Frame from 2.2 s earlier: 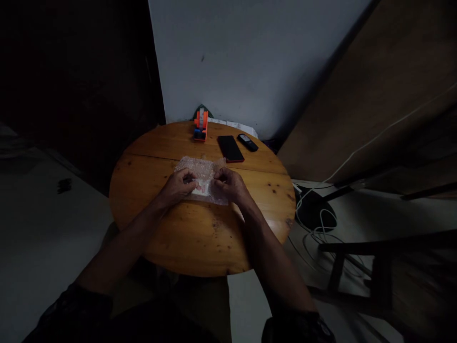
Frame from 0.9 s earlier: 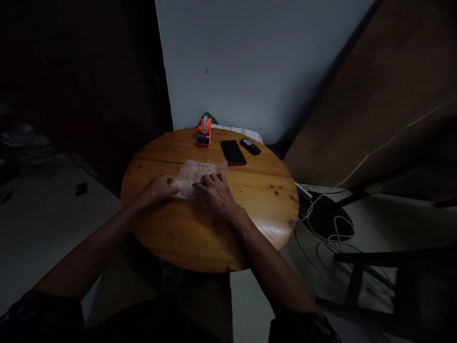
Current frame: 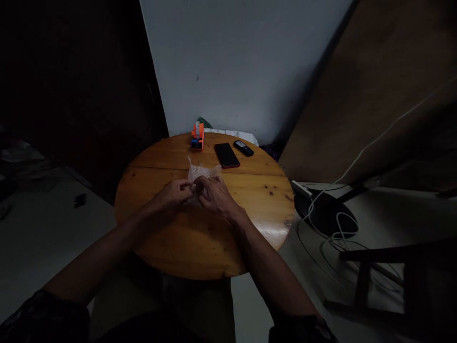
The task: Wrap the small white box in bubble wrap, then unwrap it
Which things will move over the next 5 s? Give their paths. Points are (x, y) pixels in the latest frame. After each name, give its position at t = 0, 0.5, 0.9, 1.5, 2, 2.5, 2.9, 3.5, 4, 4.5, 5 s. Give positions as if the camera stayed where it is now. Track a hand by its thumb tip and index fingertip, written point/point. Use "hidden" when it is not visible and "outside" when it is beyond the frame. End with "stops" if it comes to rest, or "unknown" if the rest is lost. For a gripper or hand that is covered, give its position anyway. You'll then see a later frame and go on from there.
clear bubble wrap sheet: (203, 178) (208, 187) (209, 187) (200, 180) (197, 178) (198, 181) (199, 181) (200, 181) (199, 180) (198, 184) (194, 198)
left hand: (192, 193)/(198, 189) (197, 195)/(198, 194) (197, 195)/(202, 195) (200, 196)/(207, 193) (198, 196)/(202, 177) (197, 193)/(202, 180) (196, 194)/(206, 186) (196, 194)/(206, 189) (195, 195)/(205, 190) (195, 193)/(195, 190) (194, 196)/(198, 190)
right hand: (201, 194)/(193, 186) (218, 179)/(217, 177) (218, 189)/(229, 182) (207, 189)/(213, 173) (199, 197)/(199, 179) (203, 195)/(200, 173) (209, 186)/(200, 172) (202, 170)/(210, 172) (196, 169)/(204, 169) (194, 175)/(201, 173) (197, 204)/(194, 202)

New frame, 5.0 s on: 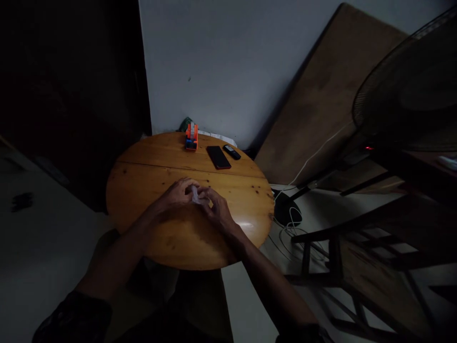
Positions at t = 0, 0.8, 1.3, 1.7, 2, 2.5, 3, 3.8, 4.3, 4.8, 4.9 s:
clear bubble wrap sheet: (197, 196) (196, 192) (195, 189) (196, 189) (194, 190) (193, 189) (191, 189) (188, 188) (190, 186) (187, 188) (186, 188)
small white box with red logo: hidden (195, 198) (195, 194) (196, 194) (194, 192) (193, 190) (191, 189) (189, 187) (191, 185) (188, 187) (187, 187)
left hand: (196, 194)/(199, 189) (193, 188)/(192, 187) (196, 190)/(189, 171) (197, 189)/(191, 170) (195, 186)/(189, 169) (192, 186)/(187, 170) (190, 183)/(186, 170) stops
right hand: (202, 201)/(199, 199) (198, 185)/(202, 185) (196, 181)/(199, 180) (197, 175)/(198, 181) (195, 178)/(195, 183) (195, 178)/(193, 183) (194, 182)/(189, 186) (193, 190)/(186, 188) (198, 186)/(197, 186) (191, 191)/(187, 184) (191, 190)/(185, 184)

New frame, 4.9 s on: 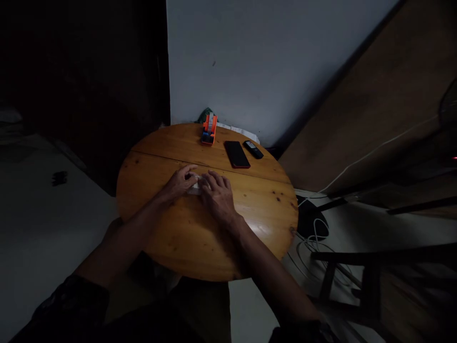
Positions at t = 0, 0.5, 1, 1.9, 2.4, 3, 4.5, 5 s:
left hand: (199, 179)/(199, 167) (191, 170)/(189, 163) (185, 168)/(186, 168) (197, 180)/(195, 177) (199, 183)/(197, 178) (199, 182)/(198, 176) (196, 181)/(205, 167) (198, 183)/(205, 167)
right hand: (201, 190)/(196, 183) (227, 173)/(224, 177) (222, 180)/(219, 178) (213, 178)/(211, 170) (203, 174)/(200, 169) (202, 168)/(201, 174) (202, 189)/(198, 188) (202, 190)/(199, 187)

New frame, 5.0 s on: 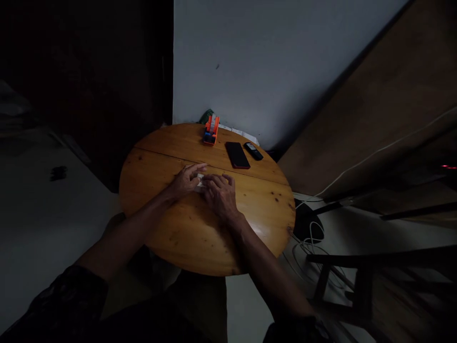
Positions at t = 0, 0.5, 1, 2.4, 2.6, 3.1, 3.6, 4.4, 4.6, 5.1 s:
small white box with red logo: (201, 181) (203, 182) (202, 181) (199, 192) (193, 201) (194, 196) (194, 195) (195, 192) (197, 192) (201, 187)
left hand: (199, 180)/(206, 165) (190, 167)/(188, 164) (196, 174)/(195, 174) (201, 175)/(202, 165) (202, 175)/(202, 172) (204, 177)/(201, 174) (194, 161)/(191, 167) (200, 180)/(196, 180) (192, 170)/(188, 172) (180, 164)/(176, 166)
right hand: (203, 188)/(200, 185) (220, 179)/(218, 182) (208, 186)/(207, 180) (219, 150)/(216, 152) (219, 140)/(216, 142) (199, 172)/(208, 169) (220, 167)/(221, 175) (218, 165)/(211, 169) (222, 164)/(217, 169) (227, 167)/(228, 172)

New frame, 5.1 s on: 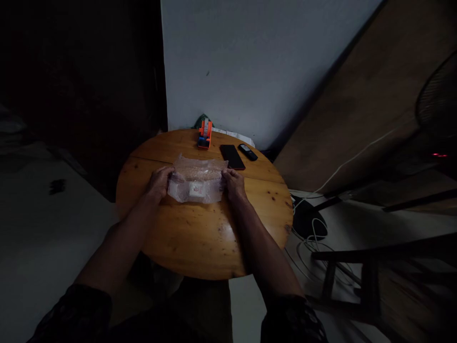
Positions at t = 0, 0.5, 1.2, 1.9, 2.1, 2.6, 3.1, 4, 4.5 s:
clear bubble wrap sheet: (198, 181) (194, 183) (199, 183) (191, 192) (189, 195) (190, 198) (188, 199) (196, 198) (197, 194)
small white box with red logo: (197, 191) (196, 190) (196, 190) (196, 190) (196, 190) (204, 179) (245, 192) stops
left hand: (175, 169)/(172, 171) (179, 170)/(180, 166) (188, 184)/(180, 192) (194, 228)/(193, 223) (199, 235)/(208, 231) (214, 239)/(212, 234) (214, 245)/(212, 234) (196, 196)/(200, 185) (194, 198)/(195, 180)
right hand: (222, 170)/(223, 174) (219, 168)/(216, 165) (212, 186)/(227, 199) (219, 184)/(217, 184) (216, 184)/(210, 181) (205, 186)/(205, 175) (247, 194)/(253, 179) (206, 187)/(204, 183) (210, 186)/(211, 182)

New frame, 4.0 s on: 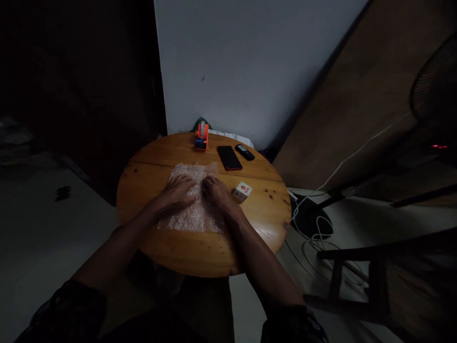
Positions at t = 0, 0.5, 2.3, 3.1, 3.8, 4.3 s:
small white box with red logo: (243, 191) (243, 191) (198, 183) (200, 185) (196, 189) (196, 189)
left hand: (195, 196)/(198, 185) (193, 198)/(194, 181) (214, 217)/(217, 196) (192, 210)/(191, 183) stops
right hand: (204, 187)/(203, 183) (208, 186)/(209, 183) (199, 184)/(199, 179) (202, 195)/(200, 176) (200, 199)/(196, 185) (200, 199)/(196, 181)

